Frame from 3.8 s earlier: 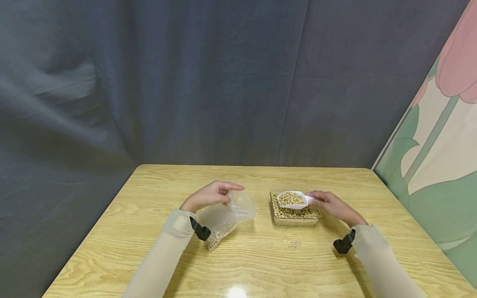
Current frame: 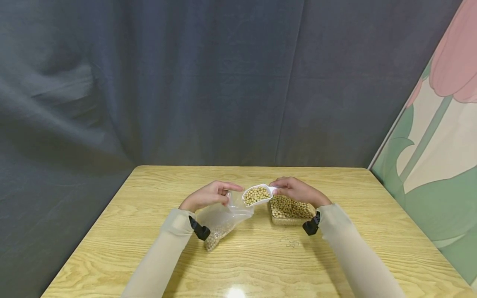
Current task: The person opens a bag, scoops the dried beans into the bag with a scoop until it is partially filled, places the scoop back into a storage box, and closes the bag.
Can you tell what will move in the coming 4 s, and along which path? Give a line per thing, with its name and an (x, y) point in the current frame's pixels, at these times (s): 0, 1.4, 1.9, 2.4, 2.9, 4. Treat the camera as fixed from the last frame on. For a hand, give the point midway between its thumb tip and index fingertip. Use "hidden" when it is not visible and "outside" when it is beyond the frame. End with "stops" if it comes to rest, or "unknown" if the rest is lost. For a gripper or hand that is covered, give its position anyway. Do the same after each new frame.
white plastic scoop: (258, 195) (257, 195) (257, 195) (256, 194) (255, 194) (276, 185)
right hand: (275, 191) (273, 189) (272, 189) (271, 189) (270, 189) (292, 180)

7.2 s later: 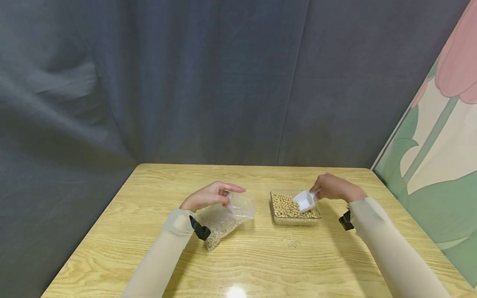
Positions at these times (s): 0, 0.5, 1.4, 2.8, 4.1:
white plastic scoop: (306, 200) (305, 202) (302, 203) (295, 203) (294, 204)
right hand: (317, 198) (318, 199) (315, 200) (306, 204) (304, 204)

